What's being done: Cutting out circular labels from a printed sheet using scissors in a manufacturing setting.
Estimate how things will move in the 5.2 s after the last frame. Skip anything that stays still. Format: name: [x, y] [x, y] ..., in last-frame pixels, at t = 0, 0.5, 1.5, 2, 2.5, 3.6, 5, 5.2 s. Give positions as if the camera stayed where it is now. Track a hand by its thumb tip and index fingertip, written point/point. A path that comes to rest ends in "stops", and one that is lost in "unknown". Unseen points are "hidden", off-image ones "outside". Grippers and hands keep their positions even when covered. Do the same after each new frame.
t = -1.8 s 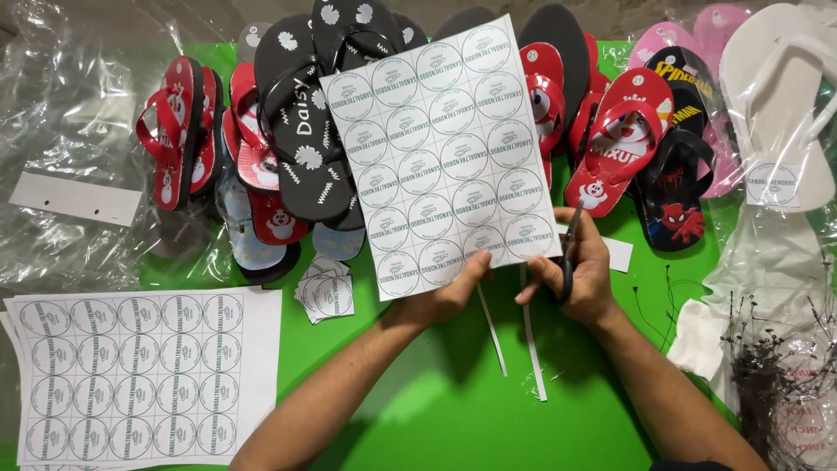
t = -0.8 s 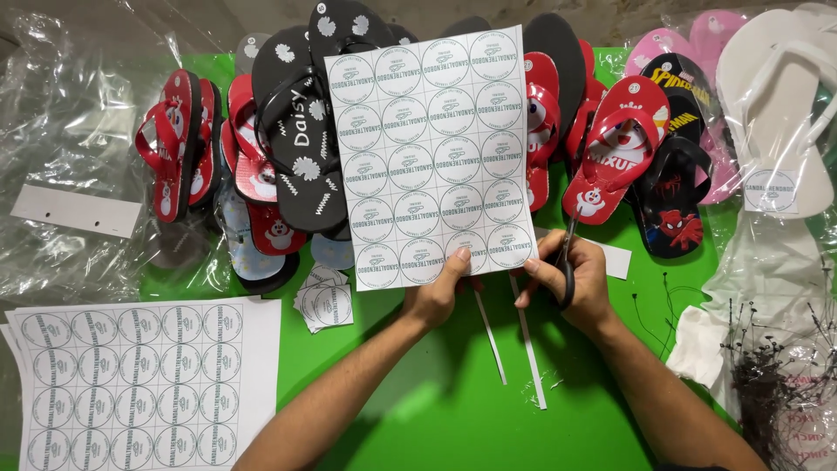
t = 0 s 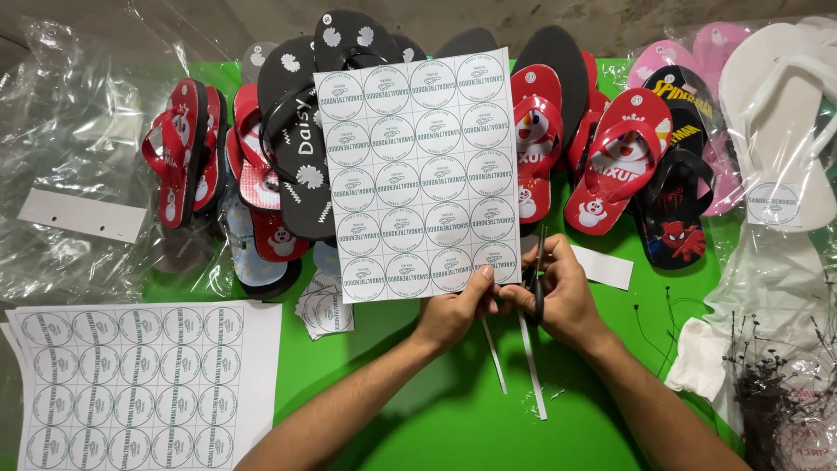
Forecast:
black-handled scissors: [536, 279] [542, 282] [531, 310] [535, 308] stops
left hand: [489, 271]/[498, 291] [495, 269]/[499, 284] [529, 280]/[513, 264] [534, 269]/[518, 250] [531, 268]/[526, 273] [535, 270]/[532, 288] [535, 258]/[528, 287] [532, 258]/[527, 287]
right hand: [501, 290]/[525, 257] [512, 292]/[525, 270] [502, 326]/[515, 308] [511, 325]/[518, 267] [514, 328]/[519, 270] [516, 327]/[521, 269] [516, 319]/[523, 266] [514, 319]/[523, 267]

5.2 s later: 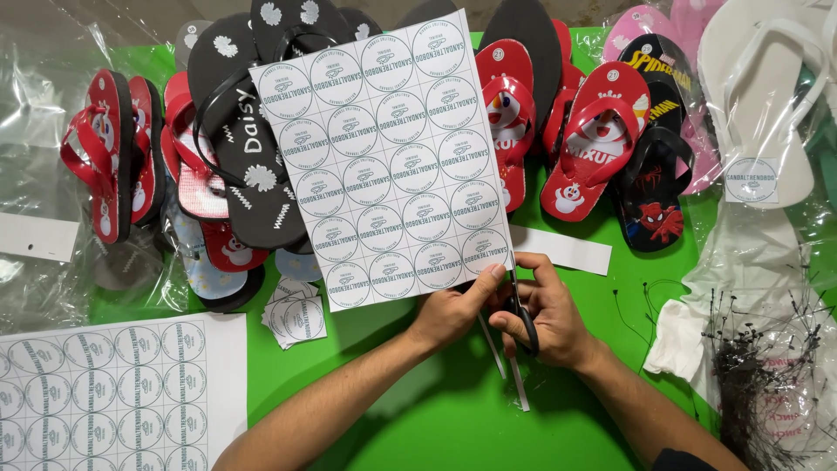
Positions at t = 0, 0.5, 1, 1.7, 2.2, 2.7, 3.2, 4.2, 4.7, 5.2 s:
printed sheet of circular labels: [388, 161] [389, 161] [402, 164] [401, 162] [405, 158] [405, 159] [404, 161] [411, 164] stops
left hand: [509, 258]/[505, 288] [500, 266]/[499, 295] [517, 267]/[509, 297] [510, 269]/[503, 297] [485, 261]/[496, 291] [454, 258]/[494, 281] [481, 261]/[487, 298] [496, 266]/[496, 302] stops

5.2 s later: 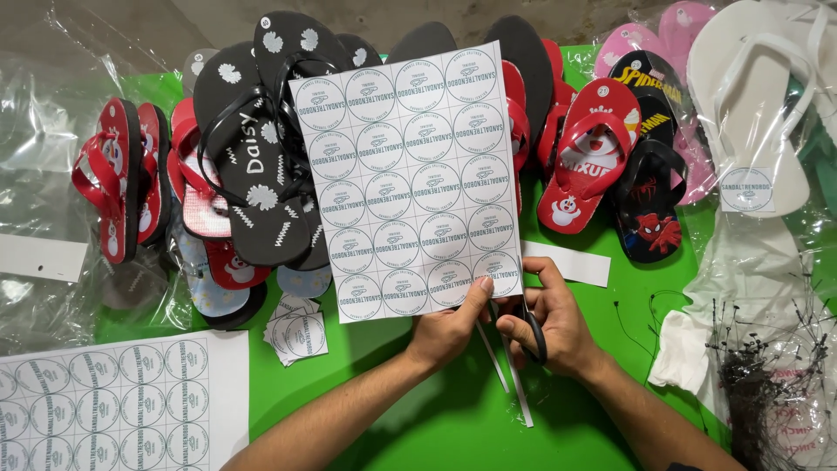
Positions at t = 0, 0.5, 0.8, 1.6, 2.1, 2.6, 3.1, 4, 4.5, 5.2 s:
printed sheet of circular labels: [411, 183] [411, 185] [411, 185] [411, 185] [418, 187] [419, 186] [419, 186] [425, 190] stops
left hand: [494, 280]/[493, 314] [493, 279]/[493, 313] [491, 277]/[493, 312] [493, 267]/[495, 294] [496, 285]/[496, 305] [498, 281]/[498, 305] [496, 283]/[497, 304] [504, 288]/[500, 303] [504, 281]/[502, 298] [502, 291]/[501, 306]

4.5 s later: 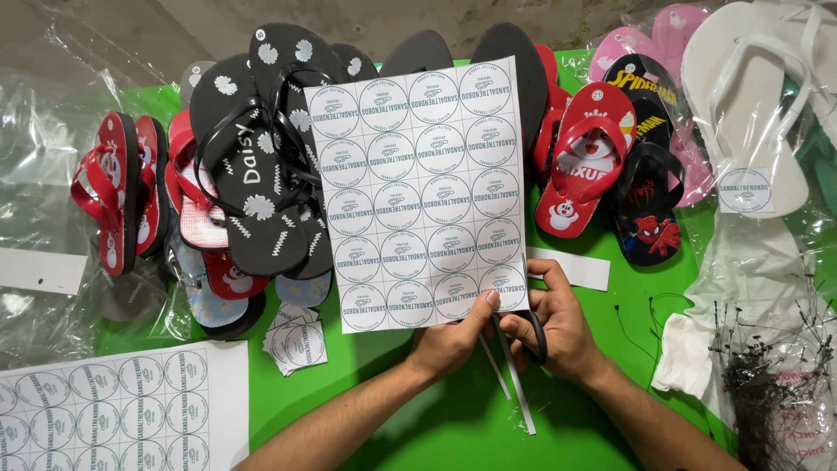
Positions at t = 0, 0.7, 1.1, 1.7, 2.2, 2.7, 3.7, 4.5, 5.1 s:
printed sheet of circular labels: [421, 195] [425, 200] [425, 197] [427, 200] [428, 198] [428, 200] [438, 203] stops
left hand: [502, 286]/[500, 303] [500, 297]/[500, 312] [499, 296]/[499, 308] [502, 300]/[500, 306] [505, 298]/[505, 307] [503, 299]/[501, 309] [505, 304]/[508, 319] stops

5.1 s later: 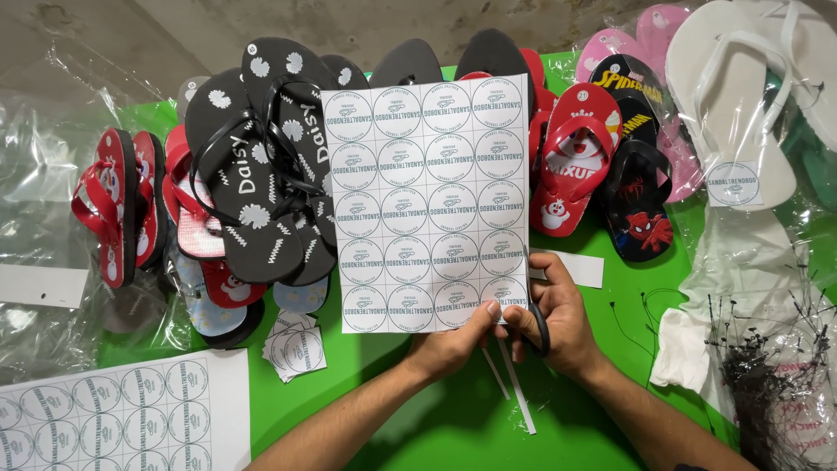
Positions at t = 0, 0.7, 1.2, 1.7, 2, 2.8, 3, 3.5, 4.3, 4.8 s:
printed sheet of circular labels: [429, 204] [430, 206] [433, 212] [432, 210] [432, 211] [437, 215] [437, 215] [442, 218] stops
left hand: [496, 305]/[502, 322] [501, 305]/[505, 323] [500, 311]/[509, 316] [502, 310]/[512, 324] [503, 310]/[513, 328] [507, 315]/[520, 316] [507, 315]/[518, 313] [510, 319]/[521, 333] stops

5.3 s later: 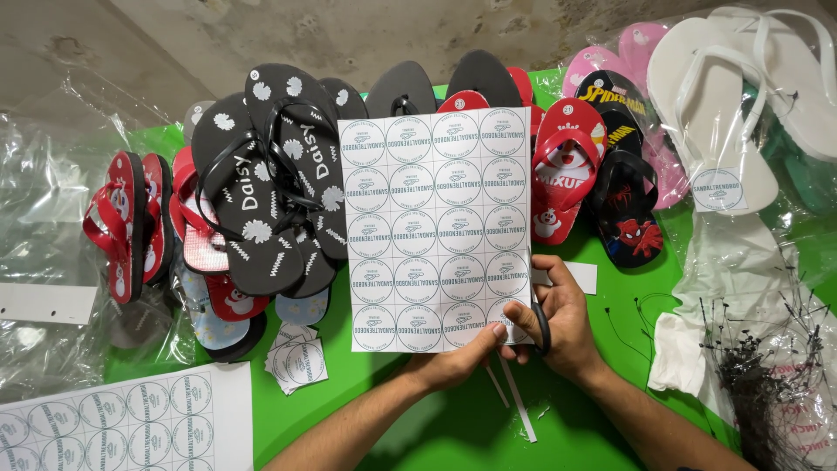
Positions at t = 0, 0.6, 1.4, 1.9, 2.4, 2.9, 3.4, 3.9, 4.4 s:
left hand: [504, 326]/[518, 342] [507, 330]/[519, 347] [505, 330]/[520, 330] [507, 330]/[518, 346] [507, 332]/[519, 341] [508, 332]/[521, 337] [503, 331]/[514, 322] [502, 329]/[512, 319] [500, 330]/[511, 327]

